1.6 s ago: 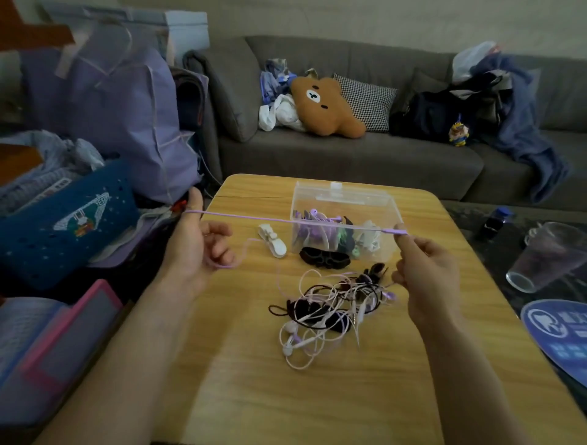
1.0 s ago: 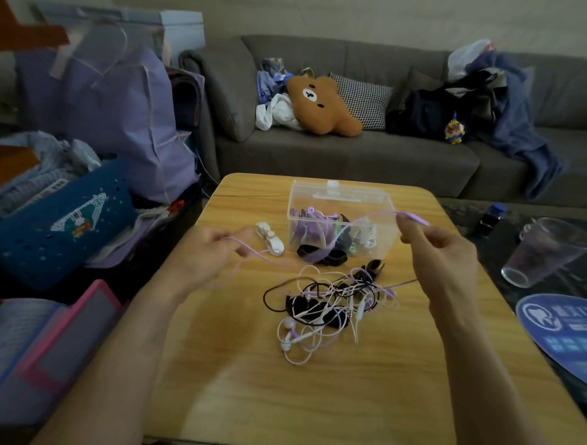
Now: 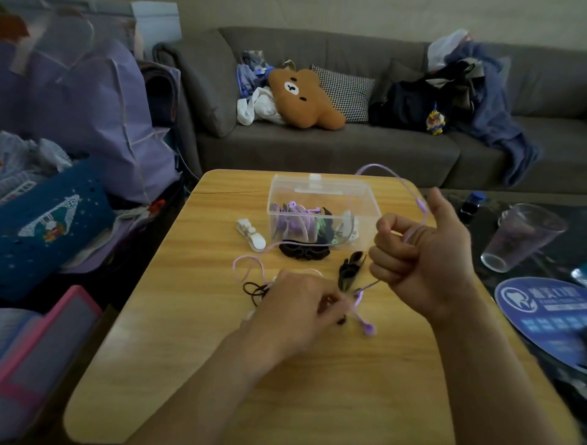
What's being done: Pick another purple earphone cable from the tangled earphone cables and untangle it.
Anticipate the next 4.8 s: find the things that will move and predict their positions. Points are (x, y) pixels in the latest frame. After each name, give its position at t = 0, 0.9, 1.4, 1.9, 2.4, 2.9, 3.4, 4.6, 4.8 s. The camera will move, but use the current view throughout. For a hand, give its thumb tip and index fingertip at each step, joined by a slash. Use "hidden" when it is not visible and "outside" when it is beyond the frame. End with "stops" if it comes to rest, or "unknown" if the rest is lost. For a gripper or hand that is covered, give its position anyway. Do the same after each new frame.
purple earphone cable: (404, 237) (355, 219) (349, 230) (333, 241) (347, 249) (336, 251) (333, 249) (313, 255) (334, 240)
tangled white and black earphone cables: (261, 294) (265, 289) (267, 304) (272, 301) (269, 302) (266, 308) (266, 312) (272, 310) (272, 307)
left hand: (355, 299)/(347, 304) (283, 250)/(280, 261) (314, 277)/(319, 265) (318, 271)/(310, 273) (316, 272)/(307, 251) (291, 251)/(292, 243) (293, 263)/(301, 247) (301, 242)/(302, 269) (295, 248)/(290, 274)
right hand: (424, 190)/(385, 231) (349, 241)/(351, 256) (320, 239)/(310, 250) (361, 221)/(369, 240) (313, 246)/(311, 260) (300, 270)/(300, 269) (308, 249)/(308, 262) (308, 258)/(307, 274) (337, 255)/(335, 251)

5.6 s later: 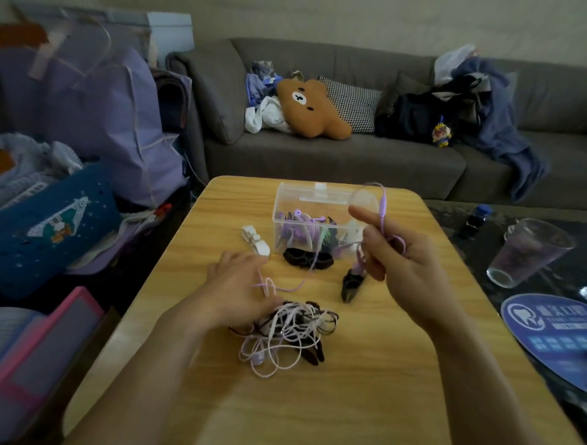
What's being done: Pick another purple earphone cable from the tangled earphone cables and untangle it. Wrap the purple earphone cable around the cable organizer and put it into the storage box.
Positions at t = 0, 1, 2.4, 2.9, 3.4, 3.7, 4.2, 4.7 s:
purple earphone cable: (378, 220) (309, 222) (359, 306) (361, 296) (373, 286) (343, 305) (384, 250) (375, 278)
tangled white and black earphone cables: (286, 332) (286, 334) (286, 334) (283, 338) (259, 291) (259, 279) (294, 315) (286, 317)
left hand: (283, 294)/(271, 252) (197, 211)/(197, 249) (278, 233)/(282, 250) (304, 267)/(300, 286) (272, 254)/(266, 265) (271, 232)/(269, 238) (308, 271)/(304, 270) (284, 276)/(285, 279)
right hand: (370, 228)/(353, 207) (405, 233)/(389, 217) (352, 256)/(369, 223) (351, 244)/(357, 253) (411, 206)/(412, 221) (353, 232)/(359, 216) (308, 251)/(307, 259) (412, 200)/(398, 206)

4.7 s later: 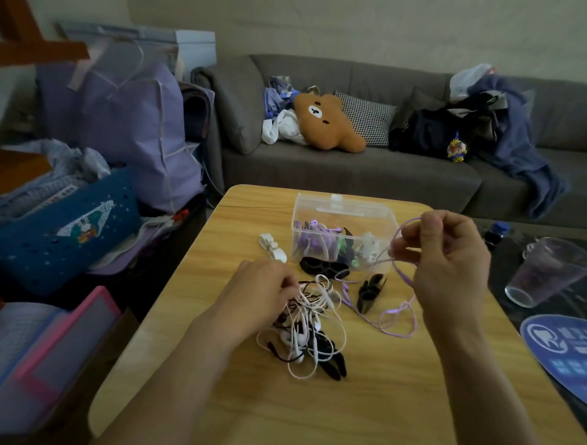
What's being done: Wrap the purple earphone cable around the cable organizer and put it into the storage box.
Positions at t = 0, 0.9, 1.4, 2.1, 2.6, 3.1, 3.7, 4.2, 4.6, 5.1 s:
purple earphone cable: (394, 289) (344, 286) (341, 273) (308, 273) (335, 274) (302, 253) (318, 260) (327, 260) (299, 236) (304, 237)
tangled white and black earphone cables: (305, 323) (235, 252) stops
left hand: (301, 284)/(303, 286) (323, 231)/(340, 270) (311, 237)/(331, 248) (312, 258)/(321, 258) (323, 279)/(340, 292) (297, 238)/(313, 230) (311, 265)/(327, 269) (315, 257)/(313, 284) (303, 229)/(318, 215) (301, 243)/(314, 248)
right hand: (433, 213)/(419, 218) (342, 242)/(339, 246) (341, 261)/(339, 263) (301, 298)/(303, 315) (350, 257)/(344, 268) (304, 272)/(299, 290) (310, 286)/(326, 309) (341, 260)/(342, 259) (310, 270)/(304, 272) (300, 271)/(305, 287)

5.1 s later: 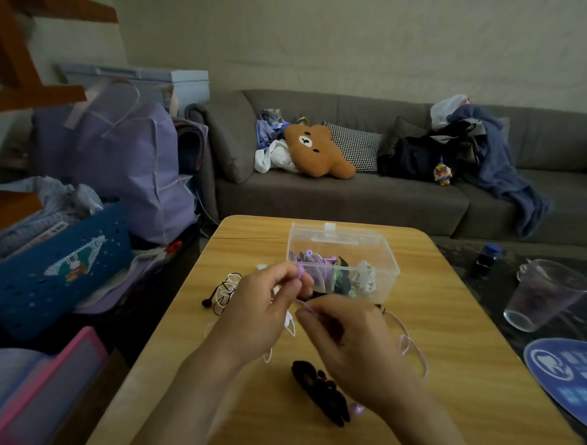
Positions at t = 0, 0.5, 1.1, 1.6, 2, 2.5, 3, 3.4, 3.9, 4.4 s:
purple earphone cable: (300, 273) (327, 316) (328, 318) (333, 324) (327, 291) (310, 279) (352, 308) (319, 287) (321, 286) (318, 294)
left hand: (297, 279)/(311, 284) (328, 318)/(330, 337) (333, 320)/(345, 327) (341, 327)/(351, 329) (317, 293)/(329, 304) (314, 287)/(329, 271) (337, 300)/(328, 331) (333, 308)/(345, 294) (318, 294)/(334, 297) (325, 290)/(316, 310)
right hand: (298, 310)/(302, 326) (339, 309)/(345, 303) (338, 299)/(340, 296) (342, 302)/(343, 297) (348, 295)/(345, 303) (306, 328)/(304, 319) (337, 315)/(347, 301) (347, 294)/(345, 315) (316, 305)/(322, 334) (355, 288)/(349, 290)

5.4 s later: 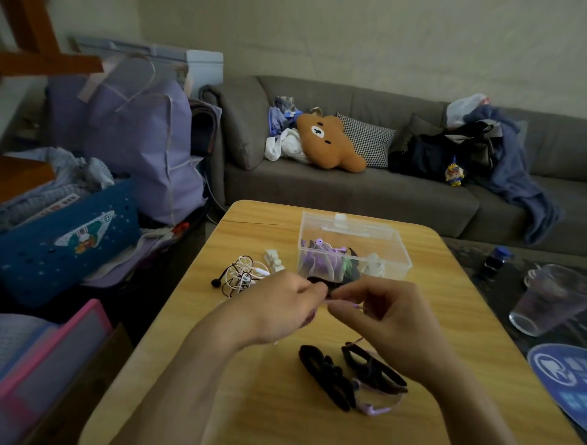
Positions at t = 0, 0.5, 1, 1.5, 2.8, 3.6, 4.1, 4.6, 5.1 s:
purple earphone cable: (339, 303) (272, 263) (272, 253) (299, 286) (313, 271) (311, 267) (323, 269) (336, 291) (341, 279)
left hand: (328, 275)/(304, 319) (268, 235)/(251, 261) (258, 241)/(251, 255) (297, 268)/(285, 290) (327, 271)/(326, 281) (297, 239)/(307, 273) (322, 271)/(329, 285) (335, 257)/(326, 296) (339, 264)/(356, 273)
right hand: (331, 303)/(327, 299) (371, 296)/(374, 306) (439, 262)/(414, 288) (396, 313)/(404, 319) (321, 301)/(316, 321) (370, 285)/(369, 298) (303, 325)/(303, 340) (363, 284)/(357, 293) (348, 278)/(324, 279)

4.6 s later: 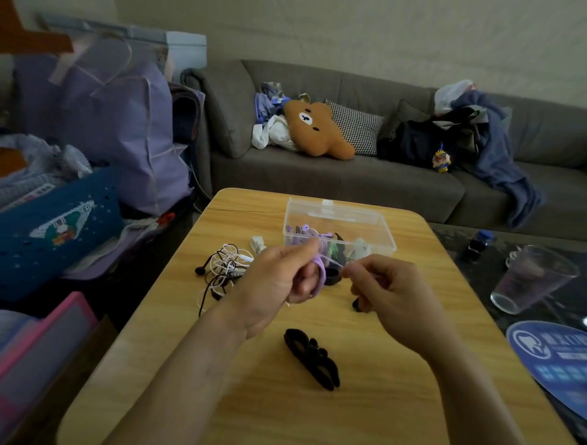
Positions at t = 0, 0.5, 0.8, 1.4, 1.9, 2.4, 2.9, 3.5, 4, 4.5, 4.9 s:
purple earphone cable: (318, 273) (324, 262) (329, 268) (312, 258) (293, 272) (283, 277) (330, 257) (369, 308) (380, 286) (349, 290) (344, 300)
black cable organizer: (312, 359) (312, 359) (312, 359) (312, 359) (312, 359) (312, 359) (312, 359) (321, 355) (323, 276) (317, 274) (316, 277)
left hand: (317, 239)/(308, 278) (321, 247)/(339, 255) (342, 284)/(338, 276) (314, 253)/(325, 256) (293, 253)/(292, 271) (286, 265)/(279, 278) (330, 244)/(318, 240) (321, 362)/(325, 332) (328, 289)/(327, 271) (336, 275)/(328, 285) (332, 285)/(323, 291)
right hand: (346, 266)/(340, 275) (331, 260)/(307, 262) (339, 266)/(311, 261) (340, 267)/(330, 270) (282, 299)/(288, 270) (276, 290)/(285, 281) (329, 261)/(323, 263) (368, 293)/(368, 301) (381, 270)/(368, 270) (349, 273)/(339, 274) (340, 285)/(328, 287)

